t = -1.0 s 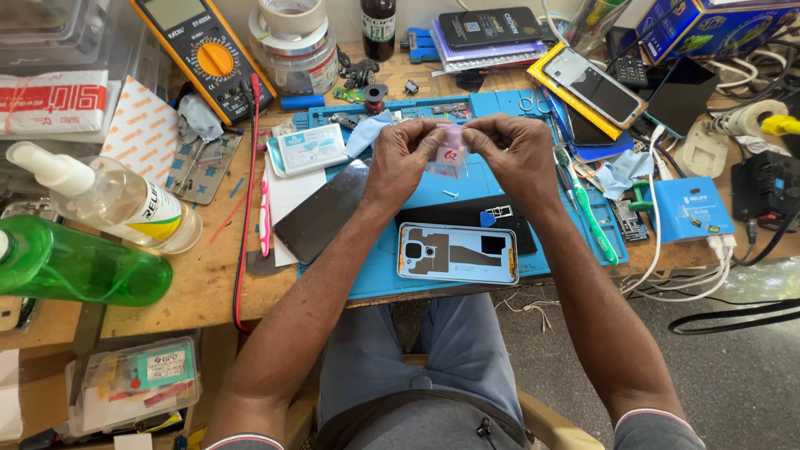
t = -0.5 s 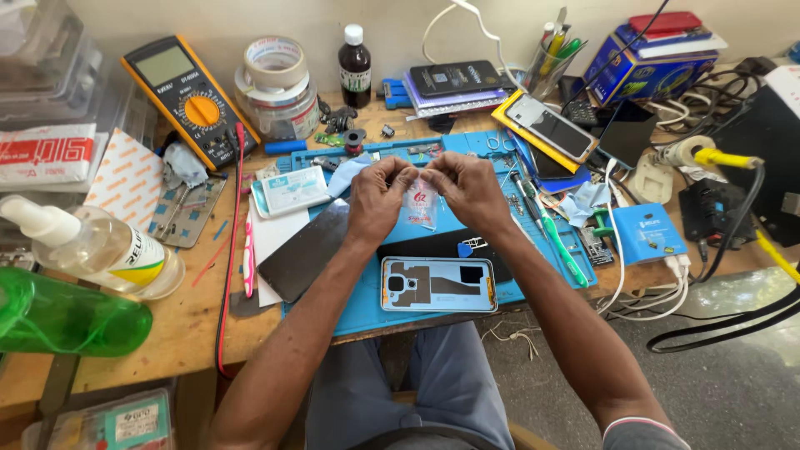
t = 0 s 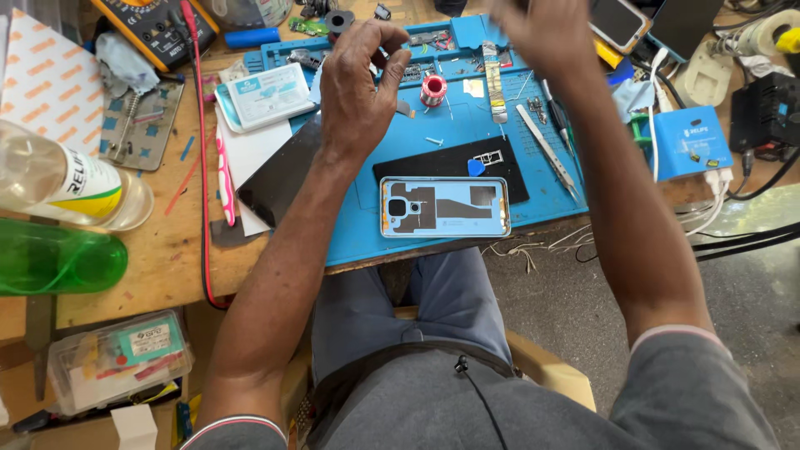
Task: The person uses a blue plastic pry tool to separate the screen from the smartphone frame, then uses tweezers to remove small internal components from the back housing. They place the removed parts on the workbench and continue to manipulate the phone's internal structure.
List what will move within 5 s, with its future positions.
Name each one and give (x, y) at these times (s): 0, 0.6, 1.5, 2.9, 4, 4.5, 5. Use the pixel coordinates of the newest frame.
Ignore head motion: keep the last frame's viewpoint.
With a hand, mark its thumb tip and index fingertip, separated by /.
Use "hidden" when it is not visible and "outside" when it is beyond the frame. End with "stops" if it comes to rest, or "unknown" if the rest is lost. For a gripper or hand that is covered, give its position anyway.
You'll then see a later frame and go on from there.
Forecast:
light blue phone back cover: (444, 207) (444, 207) (437, 200) (442, 199) (420, 202) (382, 177) (381, 185)
left hand: (407, 48)/(400, 38) (408, 231)/(390, 159) (417, 230)/(389, 173) (419, 229)/(390, 172) (409, 183)/(423, 159) (382, 140)/(402, 169) (383, 151)/(398, 180)
right hand: (479, 8)/(480, 8) (444, 125)/(449, 120) (426, 179)/(425, 160) (423, 176)/(428, 170) (436, 161)/(431, 158) (548, 166)/(553, 134) (553, 162)/(568, 137)

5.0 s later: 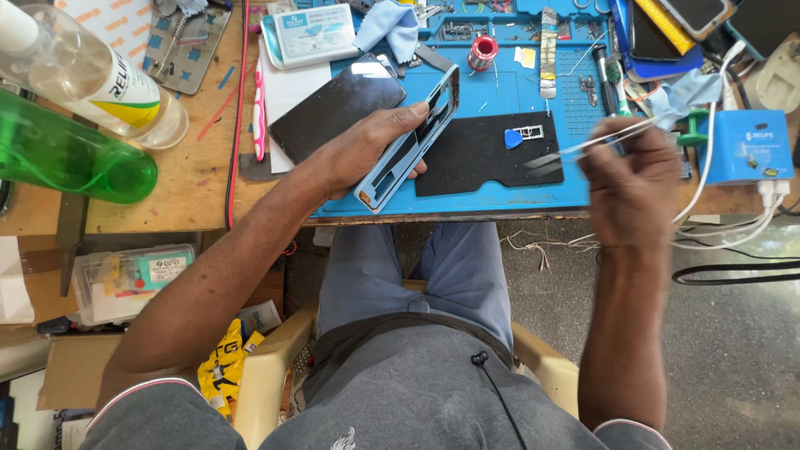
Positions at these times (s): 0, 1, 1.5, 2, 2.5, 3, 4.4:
light blue phone back cover: (409, 139) (420, 143) (436, 143) (442, 149) (381, 144) (418, 155) (428, 155)
metal tweezers: (590, 144) (494, 112) (587, 92) (587, 108) (584, 132) stops
green and white toothbrush: (624, 106) (624, 106) (624, 106) (624, 106) (624, 106) (665, 102) (445, 159)
left hand: (416, 104)/(426, 141) (416, 129)/(444, 128) (448, 184)/(460, 93) (449, 180)/(477, 109) (355, 114)/(405, 103) (395, 136)/(424, 126) (425, 144)/(436, 114)
right hand: (593, 141)/(614, 117) (462, 135)/(459, 120) (555, 112)/(556, 95) (581, 132)/(588, 106) (650, 120)/(660, 102) (653, 130)/(664, 104) (470, 217)/(452, 164)

